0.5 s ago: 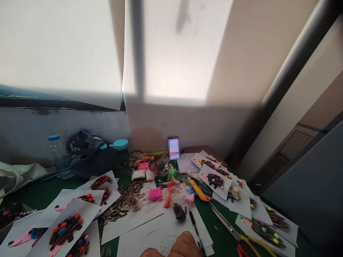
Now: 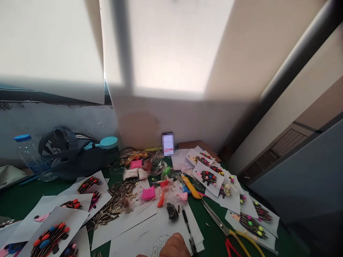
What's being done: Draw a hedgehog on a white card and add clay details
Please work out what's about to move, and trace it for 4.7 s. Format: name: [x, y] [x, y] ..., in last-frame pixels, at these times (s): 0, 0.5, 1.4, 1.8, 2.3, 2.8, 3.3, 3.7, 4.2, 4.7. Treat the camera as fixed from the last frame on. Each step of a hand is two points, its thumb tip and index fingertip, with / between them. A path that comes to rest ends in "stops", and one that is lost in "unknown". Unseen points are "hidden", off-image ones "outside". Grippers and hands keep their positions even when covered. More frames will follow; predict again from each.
white card with hedgehog outline: [160, 247] [160, 247] [160, 247] [157, 255] outside outside stops

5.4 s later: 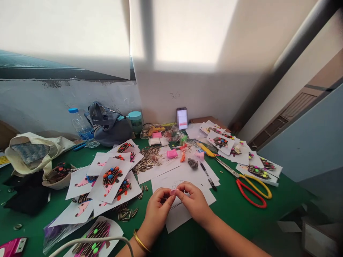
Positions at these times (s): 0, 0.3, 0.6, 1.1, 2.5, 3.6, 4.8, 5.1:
left hand: [175, 194]/[175, 195] [176, 193]/[175, 197] [176, 194]/[174, 194] [176, 194]/[174, 194] [173, 196]/[176, 187] [176, 193]/[176, 196] stops

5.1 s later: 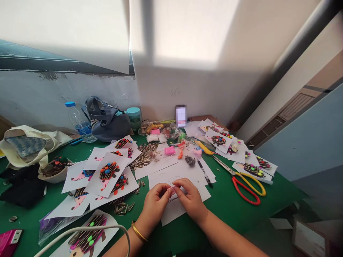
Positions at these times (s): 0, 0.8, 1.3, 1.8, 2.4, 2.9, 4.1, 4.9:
left hand: [173, 189]/[173, 190] [169, 197]/[168, 197] [167, 197]/[174, 190] [166, 198]/[172, 188] [172, 201]/[178, 198] [170, 200]/[176, 189] [172, 203]/[178, 193] [172, 203]/[178, 193]
right hand: [176, 188]/[172, 186] [173, 187]/[172, 189] [175, 180]/[173, 181] [176, 186]/[170, 183] [183, 189]/[179, 188] [182, 187]/[178, 187] [179, 189]/[170, 185] [179, 188]/[171, 184]

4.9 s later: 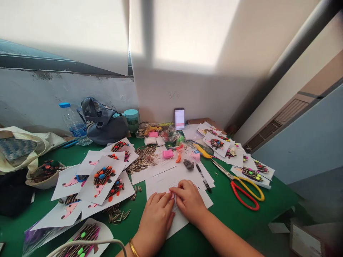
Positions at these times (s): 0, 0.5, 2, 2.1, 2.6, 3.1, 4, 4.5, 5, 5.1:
left hand: [170, 210]/[176, 199] [171, 210]/[177, 201] [173, 208]/[171, 191] [173, 208]/[171, 191] [173, 206]/[171, 191] [172, 206]/[171, 192] [170, 207]/[172, 193] [171, 206]/[175, 194] stops
right hand: [178, 194]/[169, 189] [178, 194]/[169, 188] [178, 195]/[170, 188] [178, 194]/[171, 187] [178, 194]/[170, 187] [178, 195]/[170, 190] [183, 203]/[173, 195] [182, 203]/[173, 194] stops

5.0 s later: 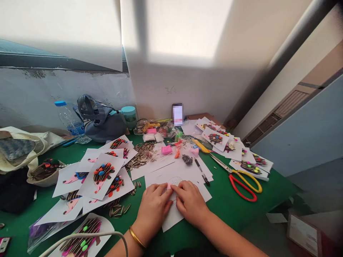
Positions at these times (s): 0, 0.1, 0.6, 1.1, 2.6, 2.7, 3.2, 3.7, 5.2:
left hand: [169, 199]/[174, 189] [169, 199]/[174, 189] [169, 199]/[172, 190] [167, 200]/[167, 188] [166, 200]/[168, 187] [165, 201]/[168, 188] [166, 200]/[169, 186] [168, 201]/[167, 184] [163, 200]/[162, 179]
right hand: [180, 197]/[170, 186] [180, 197]/[171, 187] [180, 196]/[171, 189] [180, 196]/[171, 190] [181, 193]/[173, 185] [181, 193]/[172, 185] [180, 194]/[172, 185] [189, 186]/[182, 181] [199, 171]/[195, 162]

